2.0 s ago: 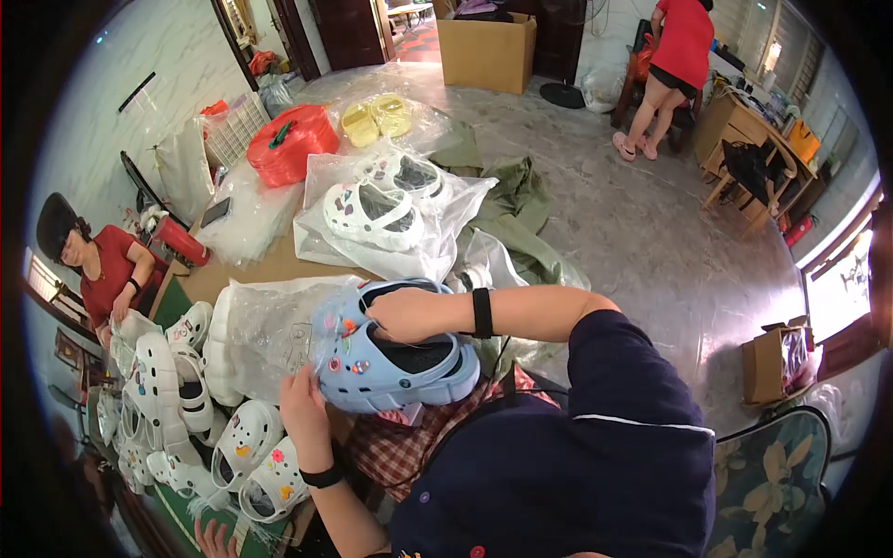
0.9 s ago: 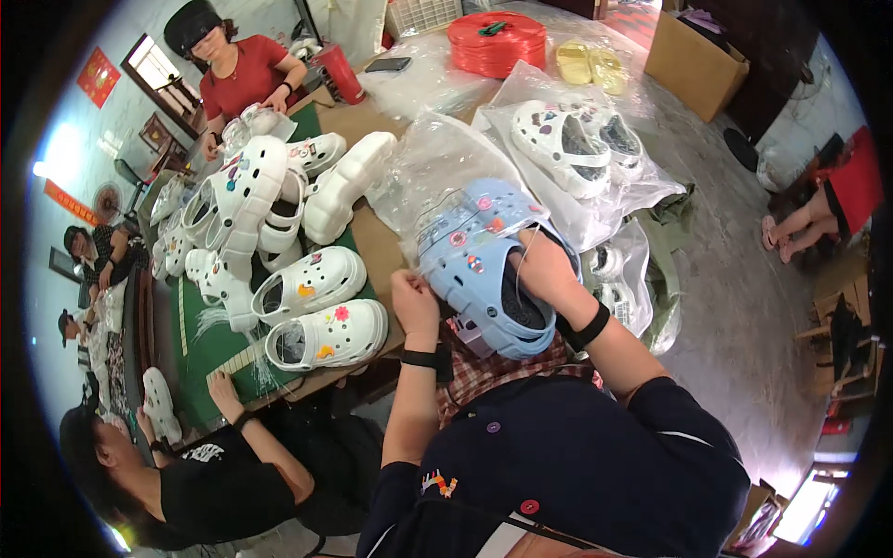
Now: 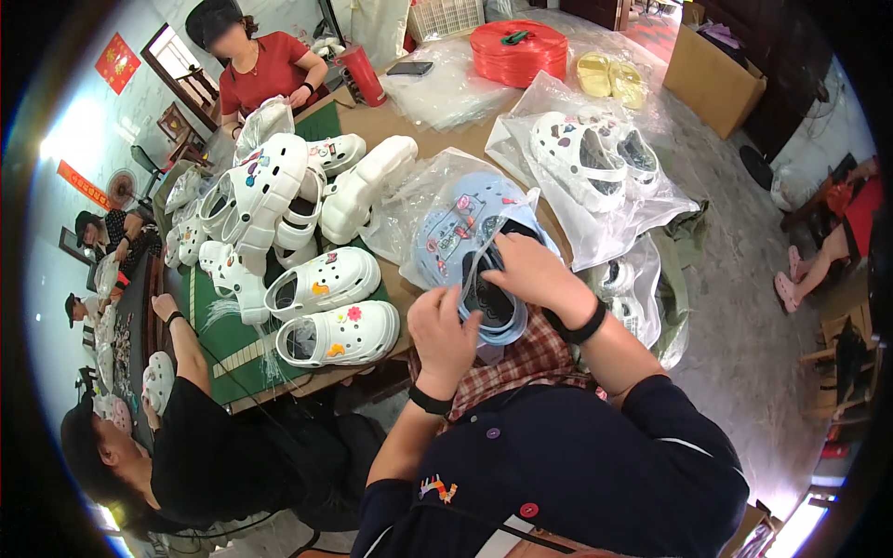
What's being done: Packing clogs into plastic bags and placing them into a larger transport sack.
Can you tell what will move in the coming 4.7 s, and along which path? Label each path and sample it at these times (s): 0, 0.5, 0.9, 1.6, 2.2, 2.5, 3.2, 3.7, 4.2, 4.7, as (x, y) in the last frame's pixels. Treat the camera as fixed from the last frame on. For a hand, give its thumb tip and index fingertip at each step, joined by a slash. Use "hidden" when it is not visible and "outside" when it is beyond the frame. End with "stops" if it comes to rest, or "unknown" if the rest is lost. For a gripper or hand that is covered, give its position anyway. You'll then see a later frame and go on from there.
pair of light blue clogs: (481, 251) (477, 252) (456, 237) (451, 234) (453, 210) (455, 208) (455, 208) (457, 211) (464, 238) (463, 235)
clear plastic bag: (446, 216) (449, 225) (457, 222) (461, 222) (467, 227) (464, 222) (466, 225) (467, 223) (470, 251) (468, 248)
left hand: (469, 310)/(452, 285) (549, 302)/(555, 255) (515, 266)/(520, 242) (438, 307)/(419, 280) (441, 330)/(428, 301) (464, 312)/(456, 274) (465, 314)/(444, 272) (474, 290)/(426, 256) (459, 306)/(423, 274) (444, 270)/(445, 259)
right hand: (492, 272)/(506, 250) (541, 202)/(527, 181) (561, 255)/(564, 253) (515, 342)/(503, 317) (479, 301)/(471, 260) (527, 314)/(519, 301) (565, 263)/(569, 224) (503, 225)/(531, 189) (514, 273)/(516, 256) (517, 264)/(533, 233)

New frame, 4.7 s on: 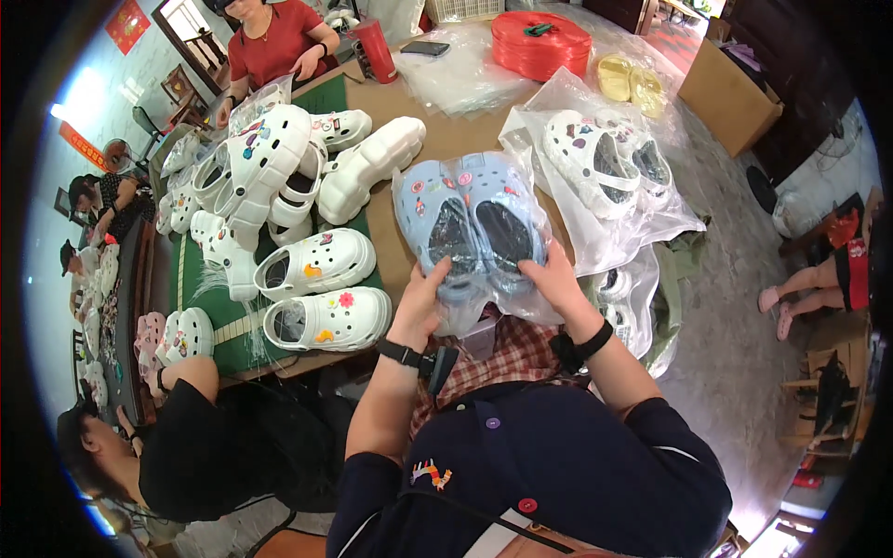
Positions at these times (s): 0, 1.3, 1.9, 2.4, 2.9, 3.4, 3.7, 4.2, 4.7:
pair of light blue clogs: (469, 226) (643, 302) (657, 329) (649, 330) (670, 317) hidden hidden hidden hidden
clear plastic bag: (472, 240) (632, 313) (648, 333) (637, 326) (664, 314) hidden hidden hidden hidden
large green woven sack: (653, 304) (656, 355) (698, 347) (700, 345) (681, 312) stops
pair of white clogs with pink flower and yellow charms: (321, 292) (321, 292) (321, 292) (321, 292) (321, 292) (321, 292) (321, 292) (330, 282) (456, 218)
clear plastic bag: (289, 324) (289, 324) (289, 324) (289, 324) (289, 324) (289, 324) (324, 305) (395, 268) (475, 229)
left hand: (446, 260)/(447, 248) (567, 322)/(581, 292) (619, 305)/(620, 301) (658, 289)/(647, 293) (620, 327)/(627, 305) (383, 283)/(373, 260) (278, 304)/(266, 278) (305, 296)/(300, 288) (457, 234)/(438, 229)
right hand: (520, 262)/(539, 231) (648, 339)/(646, 341) (725, 336)/(718, 331) (731, 342)/(723, 340) (722, 320)/(749, 313) (457, 290)/(450, 267) (383, 338)/(357, 298) (404, 309)/(393, 261) (511, 218)/(527, 185)

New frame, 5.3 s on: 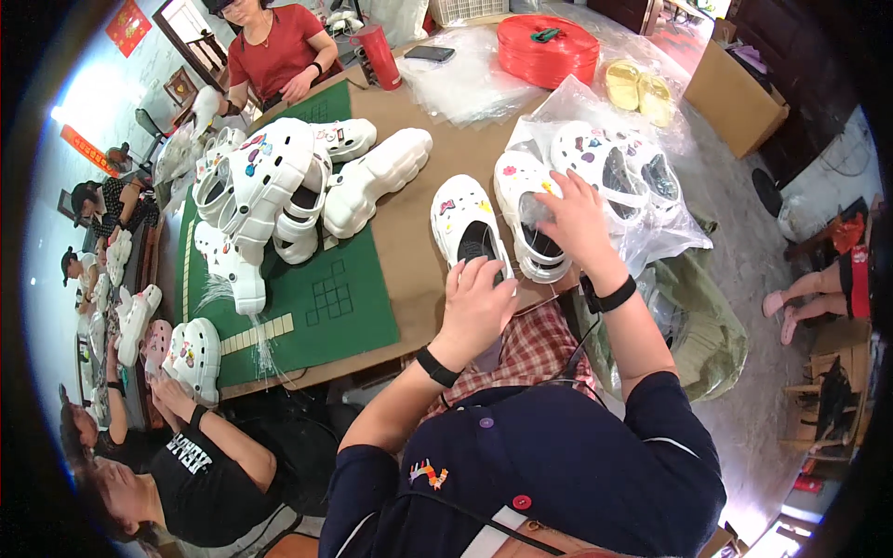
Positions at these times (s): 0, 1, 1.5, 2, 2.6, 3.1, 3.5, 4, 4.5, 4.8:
pair of white clogs with pink flower and yellow charms: (502, 226) (499, 229) (480, 254) stops
clear plastic bag: (533, 212) (534, 211) (571, 138) (415, 261) (476, 230) (477, 247) (460, 246) (406, 258) (375, 279) (358, 247)
left hand: (511, 300)/(514, 285) (530, 303)/(537, 289) (533, 315)/(525, 301) (413, 272)/(398, 247) (321, 293)/(340, 237) (402, 263)/(342, 228) (390, 235)/(389, 231) (330, 270)/(344, 273) (318, 288)/(327, 273) (266, 323)/(273, 327)
right hand: (543, 218)/(541, 203) (534, 217)/(543, 198) (608, 176)/(597, 149) (494, 209)/(482, 215) (566, 170)/(538, 169) (551, 181)/(519, 180) (573, 155)/(513, 160) (494, 201)/(497, 183) (424, 356)/(413, 347) (487, 163)/(478, 154)

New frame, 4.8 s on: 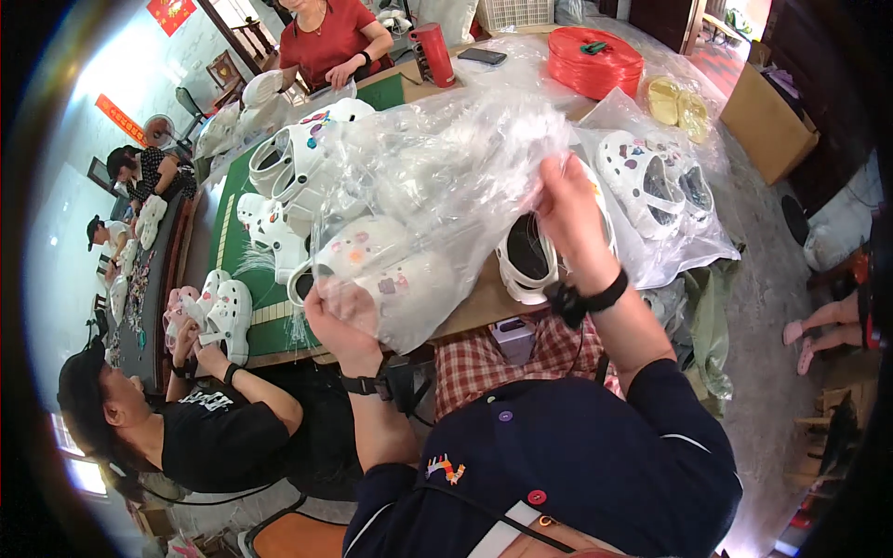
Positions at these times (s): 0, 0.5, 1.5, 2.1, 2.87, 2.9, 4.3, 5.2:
pair of white clogs with pink flower and yellow charms: (548, 237) (548, 237) (553, 224) (649, 262) (680, 301) (685, 304) (570, 234) (536, 219)
clear plastic bag: (433, 209) (498, 236) (473, 260) (485, 217) (519, 230) (532, 226) (570, 222) (526, 234)
left hand: (312, 288)/(321, 292) (449, 293)/(432, 225) (431, 278)/(423, 273) (504, 193)/(492, 199) (597, 234)/(591, 230) (603, 226)/(601, 228) (572, 317)/(592, 302) (529, 322)/(538, 315)
right hand: (546, 156)/(537, 148) (543, 185)/(520, 146) (555, 213)/(563, 211) (652, 207)/(639, 182) (643, 305)/(627, 282) (640, 306)/(624, 283) (590, 258)/(589, 251) (542, 216)/(550, 210)

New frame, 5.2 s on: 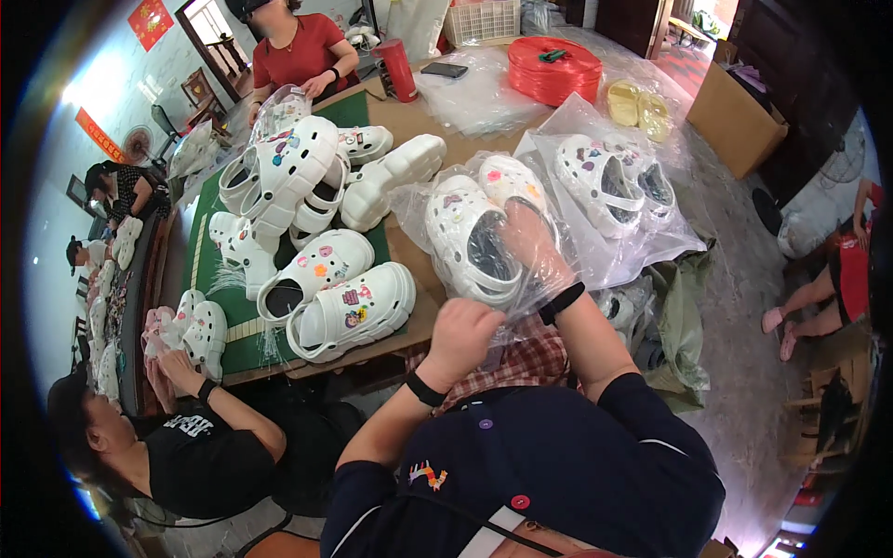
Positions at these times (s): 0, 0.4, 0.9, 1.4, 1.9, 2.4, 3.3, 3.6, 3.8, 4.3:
pair of white clogs with pink flower and yellow charms: (493, 226) (481, 233) (492, 229) (482, 220) (489, 217) (500, 207) (500, 207) (494, 209) (499, 212) (511, 273)
clear plastic bag: (481, 240) (480, 249) (491, 245) (495, 247) (492, 241) (506, 240) (501, 242) (496, 237) (496, 228) (494, 274)
left hand: (491, 327)/(500, 319) (518, 341)/(521, 327) (490, 305)/(492, 297) (509, 338)/(507, 325) (520, 263)/(530, 237) (507, 334)/(520, 320) (437, 301)/(405, 275) (466, 259)/(451, 258) (484, 269)/(481, 270) (459, 322)/(458, 312)
right hand: (500, 224)/(508, 217) (473, 247)/(500, 214) (515, 274)/(514, 246) (537, 349)/(529, 308) (561, 305)/(564, 303) (580, 303)/(598, 266) (530, 334)/(523, 324) (534, 253)/(555, 231) (511, 284)/(509, 275) (465, 383)/(470, 383)

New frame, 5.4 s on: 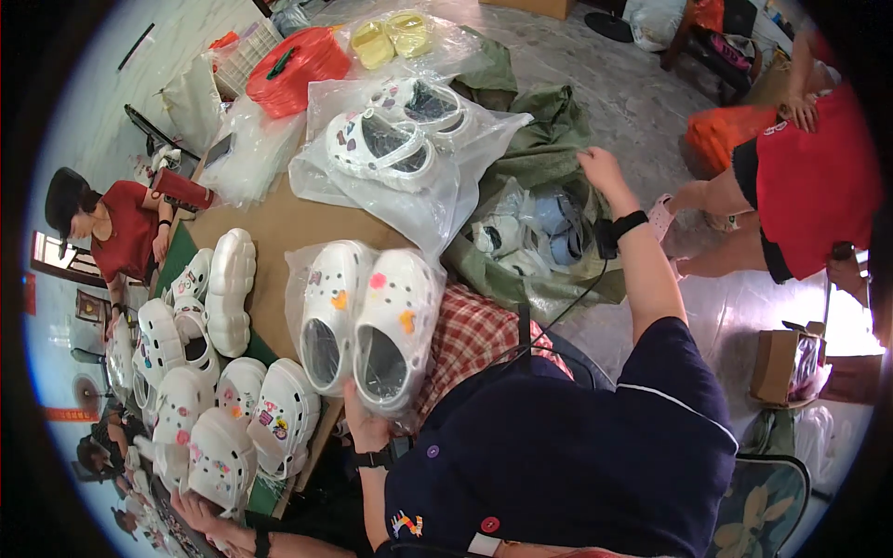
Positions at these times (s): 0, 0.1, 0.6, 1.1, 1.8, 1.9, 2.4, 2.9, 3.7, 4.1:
large green woven sack: (544, 223) (543, 221) (574, 184) (561, 209) (446, 282) stops
pair of white clogs with pink flower and yellow charms: (367, 324) (383, 336) (515, 294) (537, 230) hidden hidden hidden hidden hidden hidden
clear plastic bag: (364, 326) (381, 333) (515, 284) (534, 236) hidden hidden hidden hidden hidden hidden
pair of white clogs with pink charms: (199, 439) (199, 439) (199, 439) (199, 439) (199, 439) (199, 439) (175, 412) (182, 390) (311, 298) (314, 300)
left hand: (353, 374)/(363, 356) (370, 389)/(374, 374) (467, 315)/(459, 280) (514, 212)/(516, 228) (375, 332)/(370, 311) (331, 363)/(324, 348) (312, 412)/(303, 407) (318, 405)/(306, 399) (355, 358)/(316, 346) (363, 328)/(295, 321)
right hand: (577, 153)/(583, 150) (576, 141)/(583, 144) (579, 103)/(575, 115) (547, 175)/(545, 168) (450, 200)/(446, 178) (374, 258)/(362, 238) (178, 390)/(169, 383) (181, 362)/(182, 360) (347, 262)/(321, 272) (302, 291)/(285, 282)

